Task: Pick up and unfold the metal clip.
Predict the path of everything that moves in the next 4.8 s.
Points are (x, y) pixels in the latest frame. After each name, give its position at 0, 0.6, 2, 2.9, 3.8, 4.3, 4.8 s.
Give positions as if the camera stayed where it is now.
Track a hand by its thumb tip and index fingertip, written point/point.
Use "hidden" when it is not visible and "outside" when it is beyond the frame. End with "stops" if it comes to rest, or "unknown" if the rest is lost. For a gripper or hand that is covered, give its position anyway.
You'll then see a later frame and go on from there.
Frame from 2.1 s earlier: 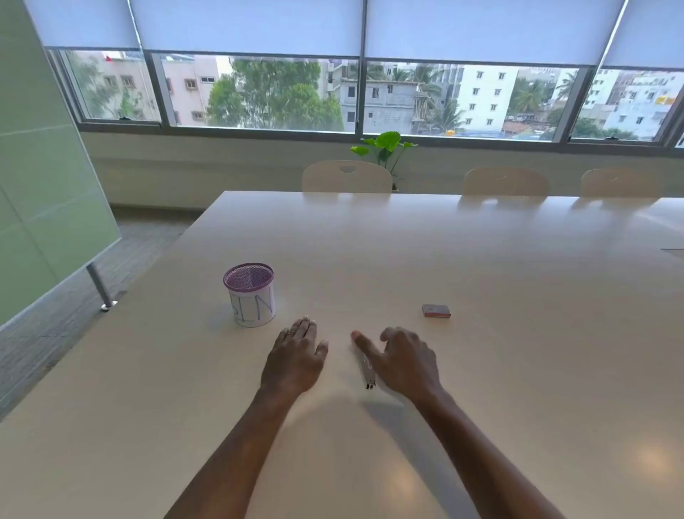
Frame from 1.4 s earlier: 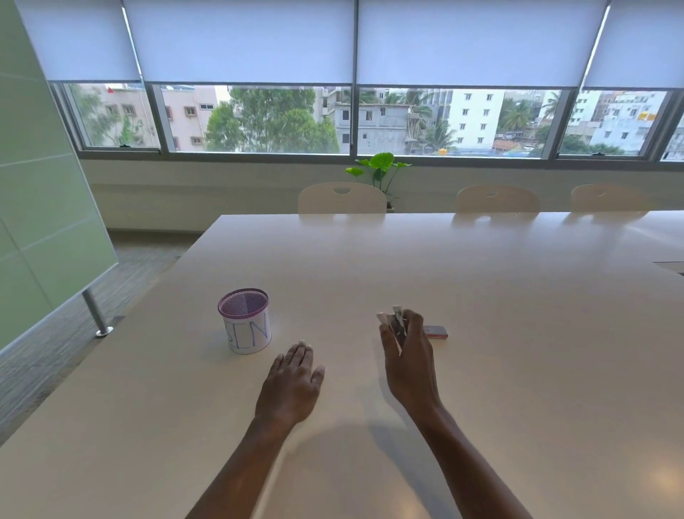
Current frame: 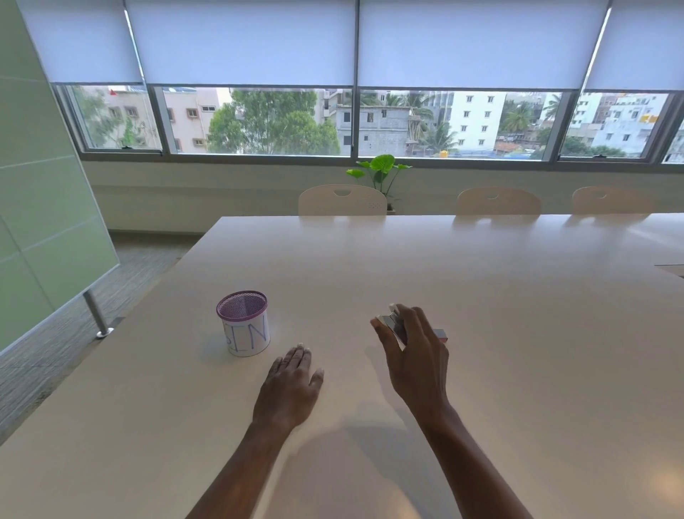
folding metal clip (stapler): (395, 324) (394, 326) (362, 348) (390, 361) (363, 375) stops
left hand: (318, 366)/(307, 344) (318, 367)/(307, 344) (350, 343)/(361, 348) (350, 370)/(362, 362) (364, 356)/(374, 363) (358, 355)/(371, 369) (361, 355)/(375, 370)
right hand: (378, 319)/(391, 311) (376, 322)/(388, 314) (352, 348)/(357, 354) (413, 318)/(395, 318) (367, 350)/(364, 337) (364, 348)/(361, 338) (367, 346)/(361, 327)

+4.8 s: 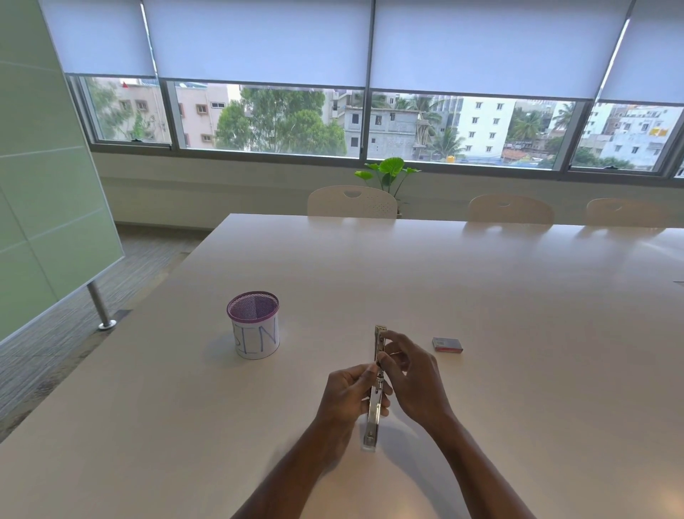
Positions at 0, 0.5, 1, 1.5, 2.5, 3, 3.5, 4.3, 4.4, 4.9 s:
folding metal clip (stapler): (376, 387) (372, 389) (368, 388) (361, 384) (372, 391) (374, 390) (377, 356) (389, 362) (387, 360) (341, 355)
left hand: (376, 365)/(391, 381) (372, 365)/(388, 378) (371, 366)/(384, 376) (360, 362)/(379, 368) (374, 369)/(390, 383) (376, 368)/(391, 384) (370, 364)/(367, 379) (375, 371)/(378, 364) (377, 366)/(377, 361) (338, 342)/(349, 340)
right hand: (382, 355)/(377, 335) (380, 358)/(375, 356) (376, 359)/(374, 351) (365, 367)/(366, 378) (377, 366)/(393, 335) (388, 356)/(395, 337) (414, 352)/(374, 369) (414, 353)/(367, 366) (415, 353)/(370, 367) (387, 357)/(364, 366)

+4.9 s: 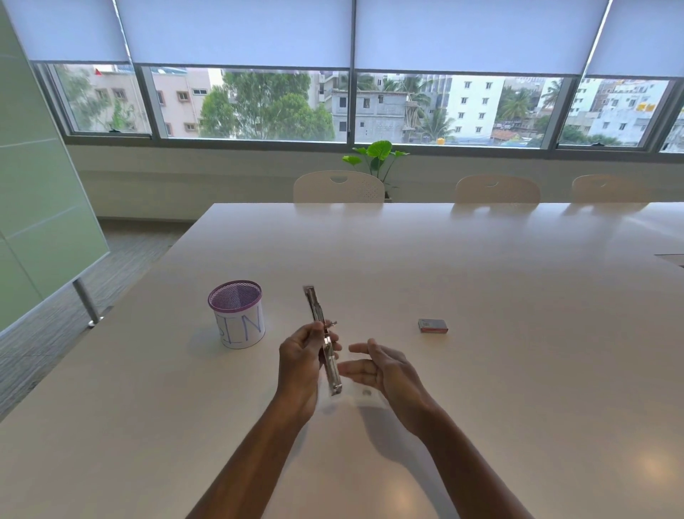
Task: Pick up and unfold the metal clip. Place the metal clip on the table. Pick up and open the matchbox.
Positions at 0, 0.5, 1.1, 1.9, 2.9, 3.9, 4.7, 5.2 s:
folding metal clip (stapler): (324, 340) (338, 334) (354, 364) (354, 375) (369, 379) stops
left hand: (321, 328)/(332, 325) (330, 327)/(333, 324) (320, 365)/(315, 355) (315, 384)/(315, 376) (293, 360)/(304, 355) (297, 357)/(298, 340) (297, 361)/(300, 343) (365, 308)/(372, 302)
right hand: (370, 340)/(348, 350) (353, 358)/(353, 355) (382, 373)/(381, 371) (387, 387)/(384, 373) (367, 408)/(367, 406) (272, 262)/(271, 267) (442, 336)/(445, 317) (439, 330)/(440, 320)

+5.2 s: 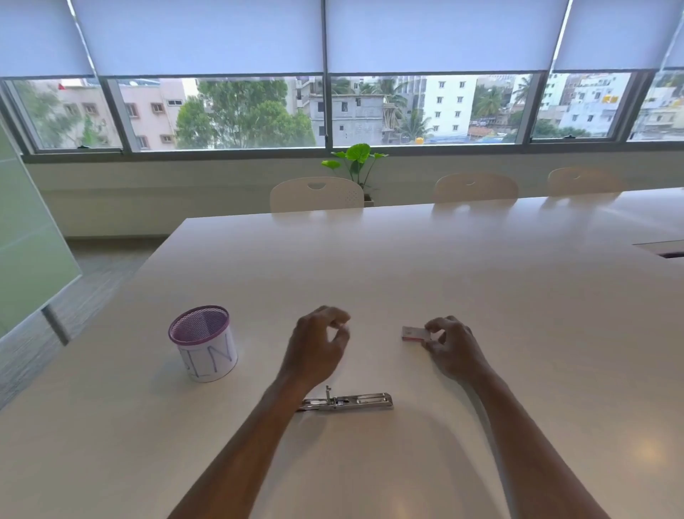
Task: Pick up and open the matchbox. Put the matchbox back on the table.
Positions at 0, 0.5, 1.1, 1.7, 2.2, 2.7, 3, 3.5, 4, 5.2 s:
small gray and red matchbox: (416, 334) (426, 312) (423, 307) (421, 315) (416, 314) (410, 307) (410, 311) (413, 317) (408, 312) (417, 344)
left hand: (343, 328)/(350, 321) (414, 305)/(408, 307) (412, 301)/(407, 304) (413, 305)/(411, 309) (405, 303)/(403, 311) (398, 305)/(399, 310) (399, 307)/(399, 314) (403, 311)/(401, 318) (397, 306)/(396, 312) (283, 391)/(287, 379)
right hand: (425, 343)/(426, 332) (426, 330)/(433, 316) (435, 315)/(435, 307) (436, 324)/(424, 320) (428, 331)/(416, 320) (436, 327)/(421, 319) (430, 311)/(418, 316) (426, 312)/(426, 322) (418, 326)/(420, 310) (455, 347)/(453, 329)

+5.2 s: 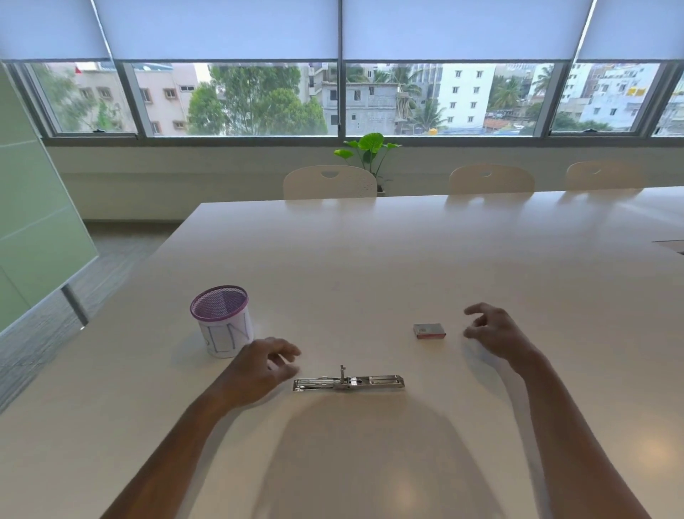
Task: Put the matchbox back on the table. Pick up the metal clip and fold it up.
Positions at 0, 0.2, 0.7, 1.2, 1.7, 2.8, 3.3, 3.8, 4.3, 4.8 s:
folding metal clip (stapler): (348, 382) (348, 382) (348, 382) (350, 382) (331, 364) (304, 349) (305, 349) (306, 351) (304, 358) (322, 359)
left hand: (297, 369)/(301, 358) (316, 397)/(312, 367) (309, 390)/(309, 380) (308, 383)/(308, 375) (293, 346)/(296, 339) (292, 341)/(289, 338) (289, 341)/(289, 339) (287, 342)/(292, 336) (290, 345)/(303, 340) (284, 345)/(296, 343)
right hand: (465, 335)/(464, 318) (471, 329)/(462, 321) (362, 348)/(359, 338) (355, 330)/(349, 323) (339, 328)/(335, 323) (307, 347)/(301, 350) (311, 346)/(303, 349) (299, 358)/(299, 353) (287, 373)/(283, 346) (317, 340)/(317, 346)

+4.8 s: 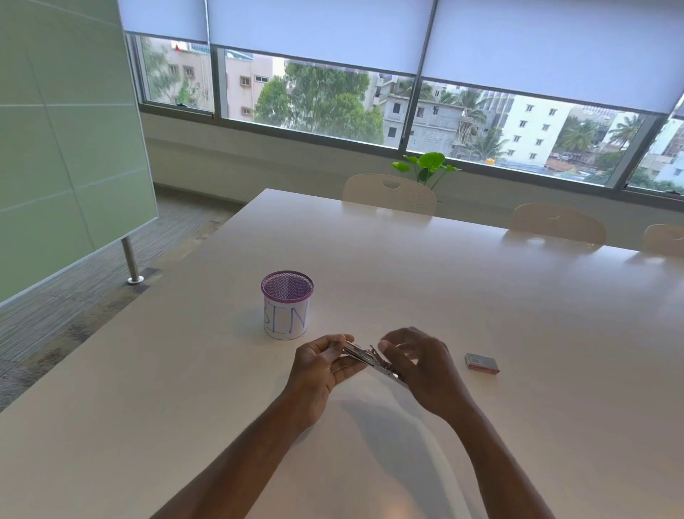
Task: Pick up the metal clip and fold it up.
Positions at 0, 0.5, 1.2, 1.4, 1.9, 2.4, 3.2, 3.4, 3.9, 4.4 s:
folding metal clip (stapler): (379, 364) (390, 372) (371, 356) (381, 368) (423, 335) (436, 334) stops
left hand: (343, 341)/(354, 342) (340, 339)/(350, 342) (361, 347)/(368, 344) (367, 345)/(370, 337) (346, 361)/(341, 335) stops
right hand: (382, 345)/(380, 350) (406, 345)/(404, 374) (363, 368)/(359, 358) (368, 379)/(361, 356) (396, 332)/(414, 330) (421, 321)/(438, 315) (425, 321)/(438, 321) (426, 321)/(438, 322) (434, 320)/(439, 331) (431, 328)/(447, 317)

